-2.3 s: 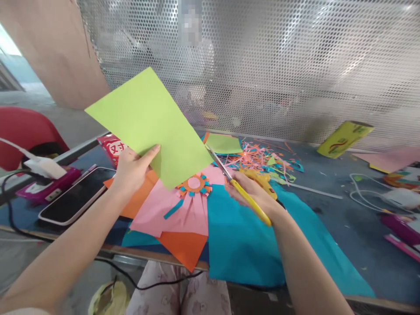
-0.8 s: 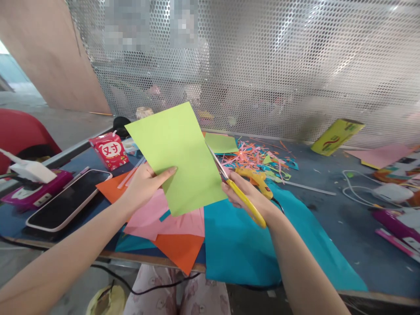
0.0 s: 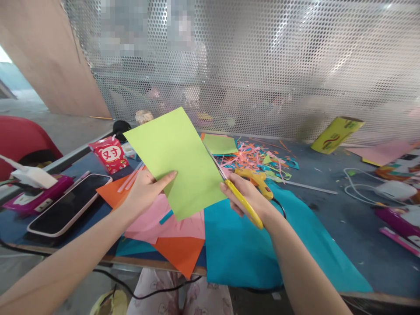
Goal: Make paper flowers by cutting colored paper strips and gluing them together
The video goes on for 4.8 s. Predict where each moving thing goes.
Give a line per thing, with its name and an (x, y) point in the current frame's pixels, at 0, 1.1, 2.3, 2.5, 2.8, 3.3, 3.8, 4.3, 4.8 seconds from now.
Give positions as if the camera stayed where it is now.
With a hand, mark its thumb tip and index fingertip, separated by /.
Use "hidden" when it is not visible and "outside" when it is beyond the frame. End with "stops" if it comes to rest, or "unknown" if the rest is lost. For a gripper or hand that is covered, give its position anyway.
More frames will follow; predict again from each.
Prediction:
lime green paper sheet: (177, 162) (185, 172) (190, 185) (192, 188) (192, 192) (197, 198) (173, 162) (151, 144) (147, 141)
yellow-handled scissors: (232, 186) (230, 185) (230, 186) (230, 185) (231, 185) (232, 185) (238, 178) (233, 185) (233, 187)
left hand: (176, 173)/(176, 168) (183, 180)/(182, 175) (188, 190)/(186, 179) (191, 192)/(188, 181) (192, 195)/(189, 184) (195, 200)/(191, 188) (173, 171)/(171, 163) (157, 156)/(155, 152) (154, 154)/(152, 154)
right hand: (214, 185)/(230, 190) (213, 183)/(226, 189) (215, 183)/(228, 189) (215, 184)/(229, 187) (216, 182)/(227, 187) (217, 181)/(228, 187) (224, 174)/(230, 182) (217, 185)/(230, 189) (217, 188)/(230, 191)

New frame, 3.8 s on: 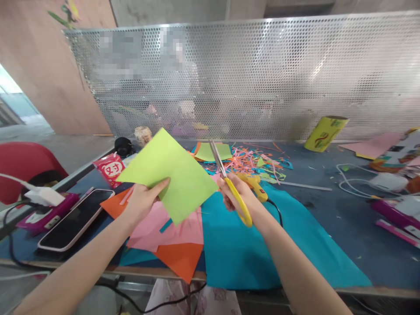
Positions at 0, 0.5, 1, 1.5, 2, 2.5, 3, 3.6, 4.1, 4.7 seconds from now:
lime green paper sheet: (169, 172) (148, 157) (145, 155) (152, 161) (161, 166) (162, 169) (162, 168) (157, 166) stops
yellow-handled scissors: (228, 182) (225, 189) (225, 191) (225, 191) (224, 191) (225, 192) (224, 192) stops
left hand: (169, 180)/(168, 173) (154, 168)/(153, 164) (151, 166)/(149, 166) (151, 167)/(150, 164) (153, 167)/(150, 164) (153, 169)/(149, 165) (155, 168)/(152, 166) (158, 170)/(154, 167) (159, 171)/(156, 168) (162, 173)/(159, 170)
right hand: (214, 179)/(222, 186) (210, 190)/(223, 193) (210, 193)/(224, 195) (211, 193)/(224, 196) (210, 194)/(224, 196) (210, 193)/(226, 196) (209, 193)/(226, 197) (209, 195)/(226, 197) (209, 195)/(225, 197) (208, 193)/(222, 197)

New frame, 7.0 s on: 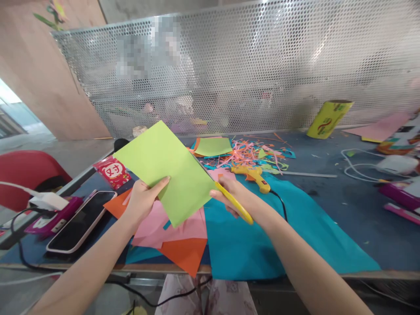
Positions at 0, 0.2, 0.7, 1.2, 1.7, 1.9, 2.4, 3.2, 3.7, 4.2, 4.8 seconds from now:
lime green paper sheet: (167, 171) (170, 174) (170, 174) (168, 174) (170, 175) (171, 176) (173, 178) (176, 182) (177, 182) (181, 187) (181, 189)
left hand: (169, 179)/(168, 176) (170, 180)/(169, 176) (171, 181)/(170, 176) (169, 179)/(168, 174) (170, 179)/(169, 174) (171, 179)/(170, 174) (172, 181)/(170, 173) (175, 185)/(172, 174) (177, 186)/(176, 178) (177, 187)/(177, 179) (178, 189)/(178, 180)

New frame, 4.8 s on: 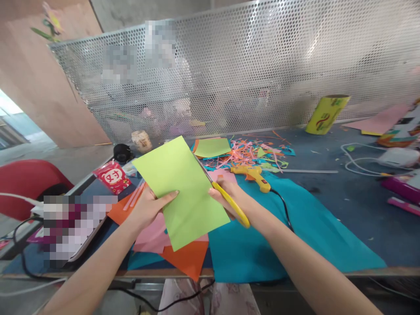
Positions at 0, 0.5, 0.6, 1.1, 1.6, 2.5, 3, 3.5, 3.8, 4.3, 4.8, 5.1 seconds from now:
lime green paper sheet: (181, 192) (184, 195) (184, 195) (189, 202) (194, 211) (167, 244) (179, 256) stops
yellow-handled scissors: (218, 187) (218, 187) (218, 187) (219, 186) (219, 185) (223, 173) (234, 168) (235, 167) (236, 165) (234, 168) stops
left hand: (178, 193)/(177, 183) (180, 195)/(180, 188) (181, 196)/(181, 189) (184, 200)/(184, 192) (190, 206)/(186, 195) (160, 206)/(157, 189) (213, 207)/(217, 169) (216, 190)/(208, 167) (214, 182)/(206, 175) (213, 178)/(208, 179) (210, 180)/(201, 183) (217, 189)/(207, 187)
right hand: (203, 187)/(216, 192) (204, 187)/(218, 192) (205, 187)/(218, 191) (205, 185)/(217, 190) (205, 186)/(217, 190) (217, 174)/(228, 175) (227, 165)/(236, 168) stops

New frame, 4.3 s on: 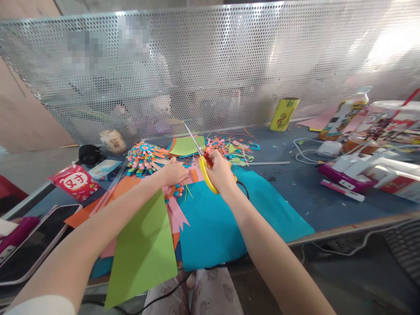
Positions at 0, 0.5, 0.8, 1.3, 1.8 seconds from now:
yellow-handled scissors: (203, 163) (203, 162) (202, 162) (215, 153) (213, 154)
thin green paper strips: (187, 190) (184, 191) (185, 191) (181, 197) hidden
left hand: (188, 175)/(184, 176) (185, 177)/(177, 180) (191, 185)/(182, 183) (184, 169)/(181, 174) (187, 183)/(185, 187)
right hand: (199, 162)/(208, 162) (199, 162)/(208, 162) (199, 162)/(208, 163) (208, 150)/(217, 157) (205, 151)/(217, 158)

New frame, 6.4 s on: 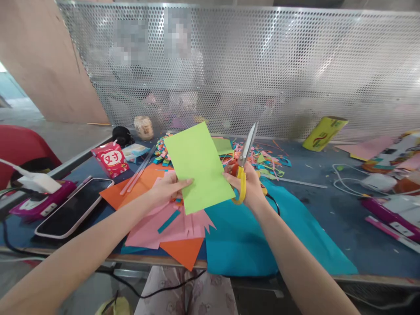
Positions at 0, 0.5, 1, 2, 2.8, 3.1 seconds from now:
lime green paper sheet: (198, 167) (163, 143) stops
left hand: (194, 179)/(195, 182) (171, 159)/(171, 156) (172, 159)/(173, 156) (172, 160)/(173, 157) stops

